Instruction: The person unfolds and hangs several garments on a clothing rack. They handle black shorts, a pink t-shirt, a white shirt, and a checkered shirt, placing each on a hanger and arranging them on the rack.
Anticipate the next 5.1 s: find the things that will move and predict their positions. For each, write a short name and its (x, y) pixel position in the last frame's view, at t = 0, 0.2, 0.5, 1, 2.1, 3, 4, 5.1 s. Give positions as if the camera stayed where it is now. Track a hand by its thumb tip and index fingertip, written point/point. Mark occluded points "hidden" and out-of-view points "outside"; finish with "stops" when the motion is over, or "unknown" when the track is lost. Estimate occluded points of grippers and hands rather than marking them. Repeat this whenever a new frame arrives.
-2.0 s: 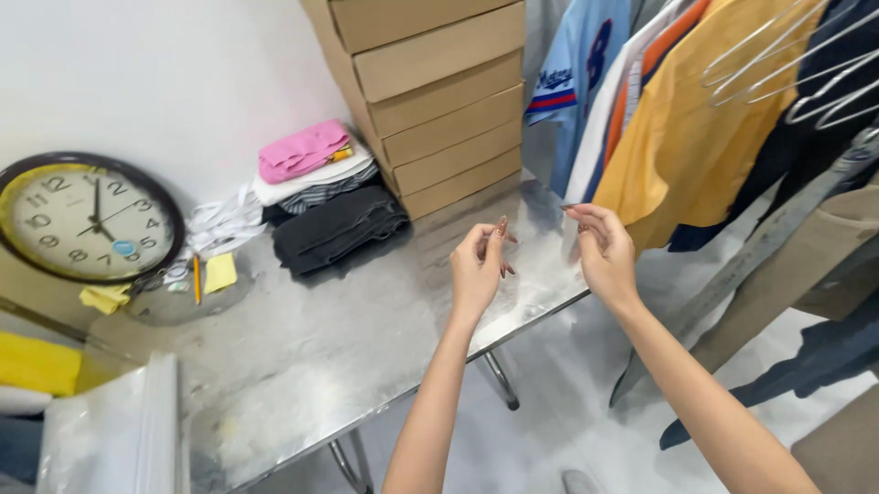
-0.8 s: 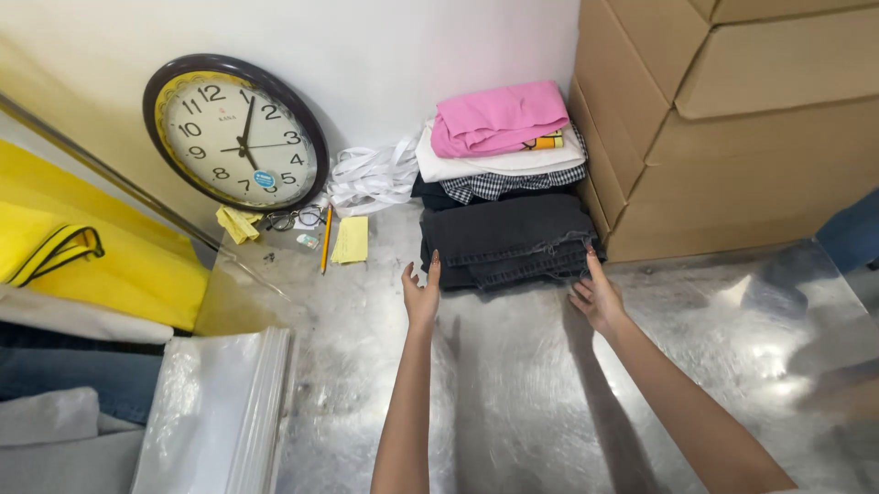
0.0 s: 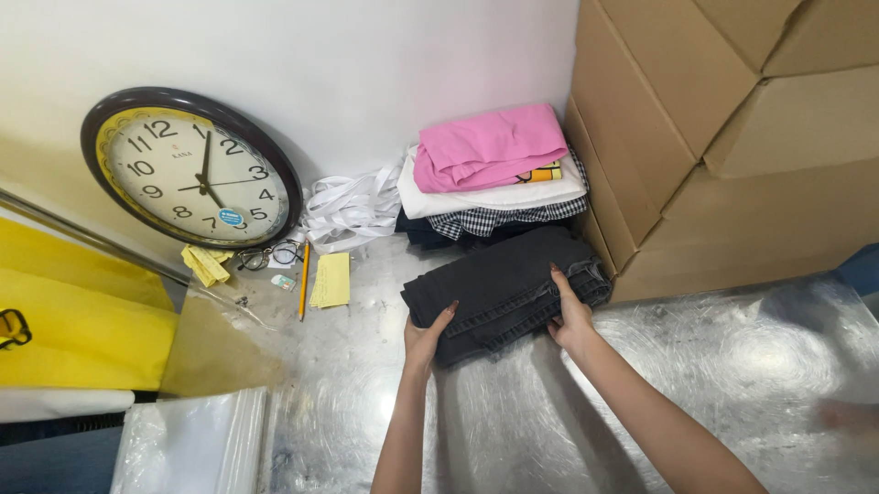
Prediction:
black denim jeans: (504, 292) (503, 305) (535, 318) (713, 455) hidden outside outside outside
left hand: (469, 298)/(436, 298) (465, 325)/(427, 315) (474, 365)/(411, 327) outside/(498, 443) outside outside outside outside
right hand: (545, 261)/(573, 298) (560, 272)/(565, 286) (573, 302)/(567, 291) (656, 459)/(715, 391) outside unknown

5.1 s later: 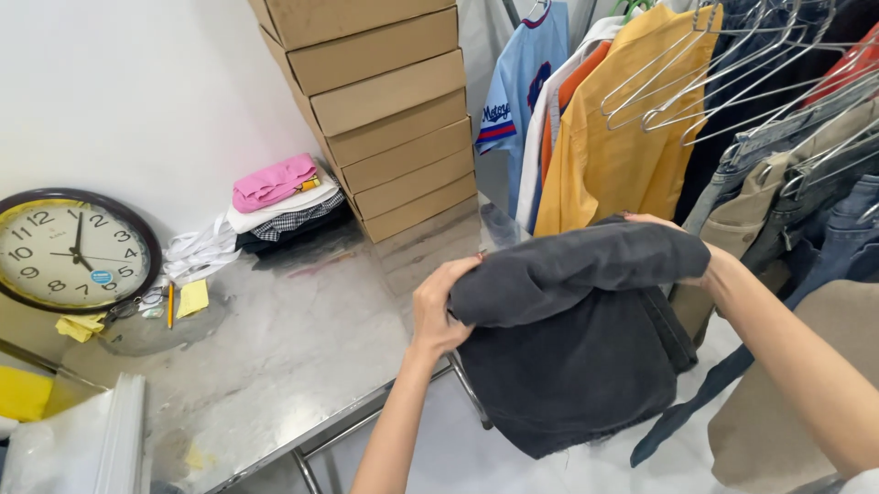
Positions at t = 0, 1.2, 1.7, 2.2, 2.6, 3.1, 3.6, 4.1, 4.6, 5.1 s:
black denim jeans: (577, 329) (527, 324) (543, 272) (571, 314) (549, 318) (530, 308) (543, 316) (570, 346) (539, 320) (512, 319)
left hand: (478, 308)/(483, 261) (431, 244)/(444, 259) (482, 314)/(407, 237) (510, 289)/(503, 246) (487, 226)/(456, 229) (451, 221)/(459, 237) (444, 240)/(475, 272) (524, 295)/(503, 225) (454, 183)/(447, 194) (451, 195)/(455, 229)
right hand: (627, 222)/(609, 234) (606, 246)/(609, 213) (643, 178)/(639, 199) (612, 217)/(616, 225) (683, 192)/(614, 203) (604, 270)/(617, 198) (611, 207)/(615, 199) (586, 227)/(575, 249) (642, 228)/(611, 216) (582, 299)/(589, 200)

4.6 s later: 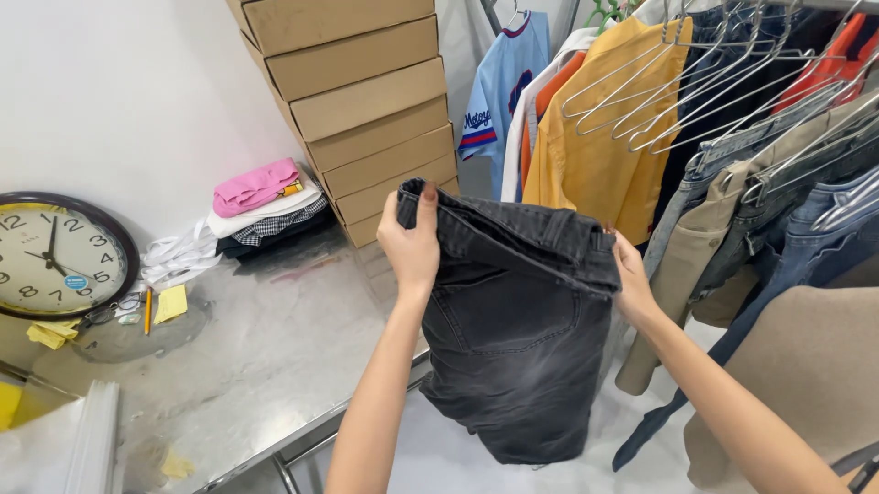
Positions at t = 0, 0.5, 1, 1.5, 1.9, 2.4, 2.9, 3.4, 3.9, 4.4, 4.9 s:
black denim jeans: (515, 322) (488, 321) (506, 338) (575, 333) (586, 340) (590, 326) (610, 331) (641, 305) (670, 311) (611, 356) (507, 417)
silver wire hanger: (852, 200) (852, 200) (852, 200) (852, 200) (852, 200) (852, 200) (852, 200) outside outside outside (771, 408)
left hand: (429, 187)/(424, 198) (428, 199)/(433, 233) (452, 199)/(434, 195) (566, 282)/(540, 258) (582, 285)/(573, 274) (458, 228)/(457, 212) (528, 196)/(545, 185) (618, 175)/(632, 175) (632, 177)/(651, 176) (557, 216)/(567, 217) (454, 278)/(464, 277)
right hand: (615, 232)/(586, 221) (554, 301)/(561, 205) (553, 235)/(551, 229) (570, 221)/(565, 217) (613, 218)/(607, 209) (766, 217)/(752, 207) (761, 294)/(751, 300) (847, 158)/outside outside (782, 247)/(851, 215) (687, 300)/(670, 275)

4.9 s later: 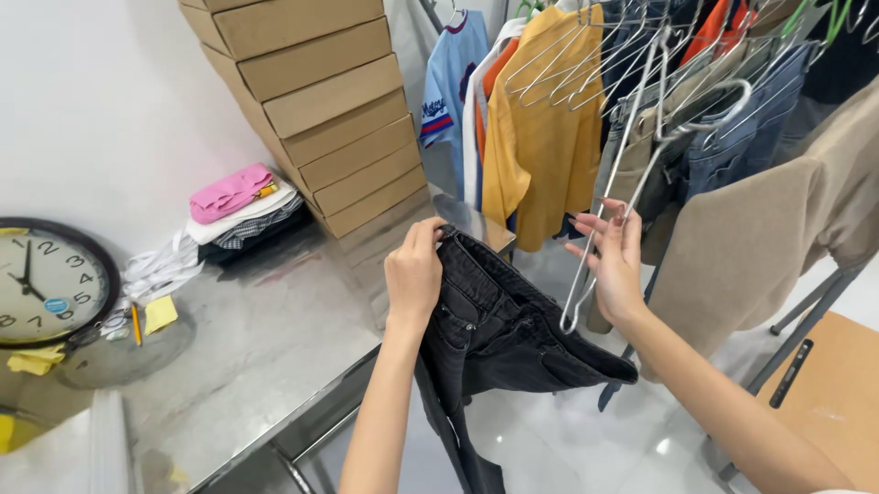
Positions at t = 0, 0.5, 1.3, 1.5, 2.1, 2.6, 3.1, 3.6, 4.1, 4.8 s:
black denim jeans: (494, 336) (410, 360) (427, 390) (448, 377) (486, 374) (490, 349) (468, 326) (456, 337) (488, 360) (505, 359)
silver wire hanger: (635, 178) (485, 257) (558, 253) (566, 237) (605, 238) (580, 228) (511, 209) (468, 214) (436, 206) (455, 209)
left hand: (434, 228)/(443, 226) (314, 236)/(329, 233) (347, 268)/(367, 267) (370, 262)/(392, 264) (412, 256)/(422, 249) (412, 223)/(426, 218) (353, 200)/(374, 205) (277, 227)/(305, 229) (234, 266)/(262, 266) (259, 253)/(284, 255)
right hand: (620, 216)/(606, 201) (572, 253)/(546, 269) (606, 238)/(587, 253) (610, 230)/(602, 233) (607, 206)/(593, 238) (594, 190)/(583, 222) (548, 279)/(553, 259) (583, 289)/(596, 289) (639, 267)/(623, 260) (657, 242)/(650, 236)

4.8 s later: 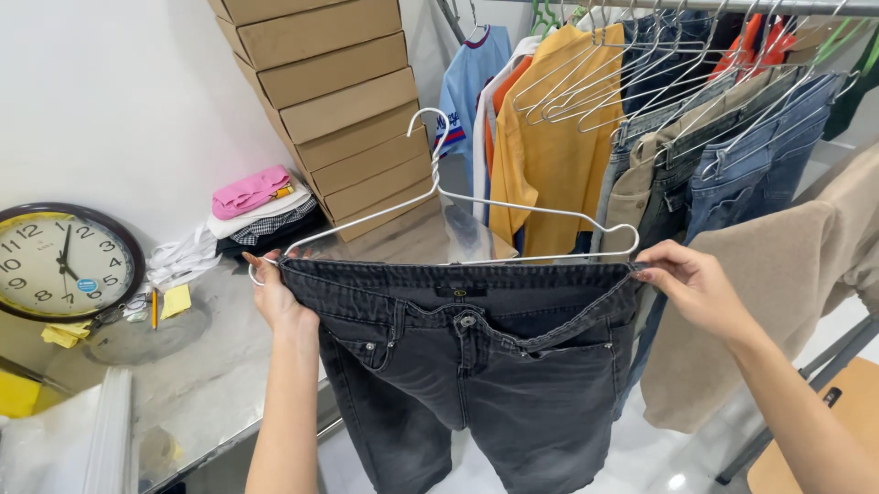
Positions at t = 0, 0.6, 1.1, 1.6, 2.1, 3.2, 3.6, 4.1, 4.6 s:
black denim jeans: (474, 377) (497, 365) (516, 381) (549, 393) (566, 384) (639, 419) (687, 383) (737, 297) (729, 290)
silver wire hanger: (442, 224) (456, 226) (483, 244) (552, 264) (580, 261) (760, 281) (802, 237) (851, 129) (851, 139)
left hand: (248, 254)/(275, 257) (275, 255)/(295, 259) (308, 267)/(325, 271) (377, 239)/(392, 240) (453, 204)/(431, 212) (650, 262)/(659, 255) (697, 231)/(694, 222) (723, 185)/(721, 165) (741, 194)/(717, 163)
right hand: (643, 271)/(636, 265) (679, 231)/(670, 237) (676, 245)/(658, 249) (670, 289)/(594, 270) (637, 303)/(614, 288) (722, 300)/(738, 280) (776, 254)/(783, 231) (819, 146)/(829, 122) (820, 156)/(828, 134)

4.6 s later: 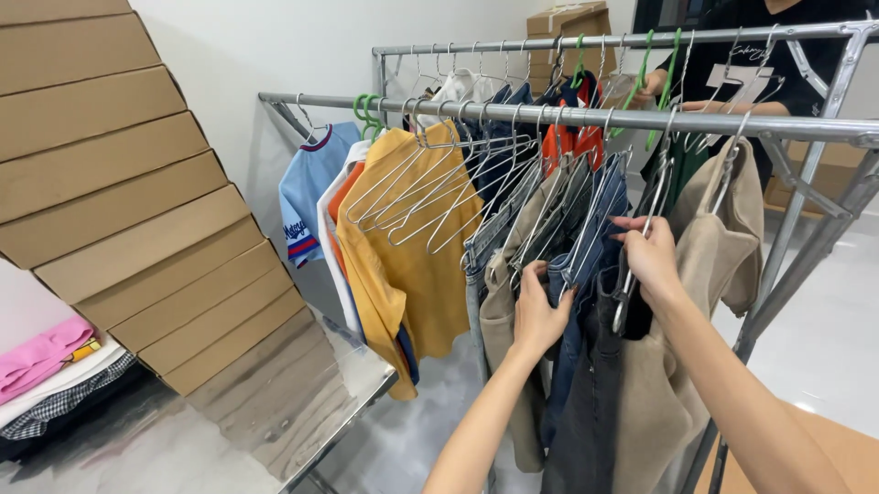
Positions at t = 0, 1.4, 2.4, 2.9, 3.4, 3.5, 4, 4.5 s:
black denim jeans: (593, 384) (601, 431) hidden hidden hidden hidden hidden hidden
left hand: (572, 293)/(544, 263) (538, 351)/(532, 333) outside outside (24, 481)/(12, 489) (19, 461)/(16, 466) (52, 420)/(60, 417) (32, 429)/(46, 430)
right hand: (629, 245)/(629, 223) (594, 298)/(629, 256) (299, 414)/(301, 425) (198, 433)/(202, 447) (130, 392)/(129, 398) (120, 379)/(122, 385) (96, 348)/(115, 364) (91, 340)/(112, 352)

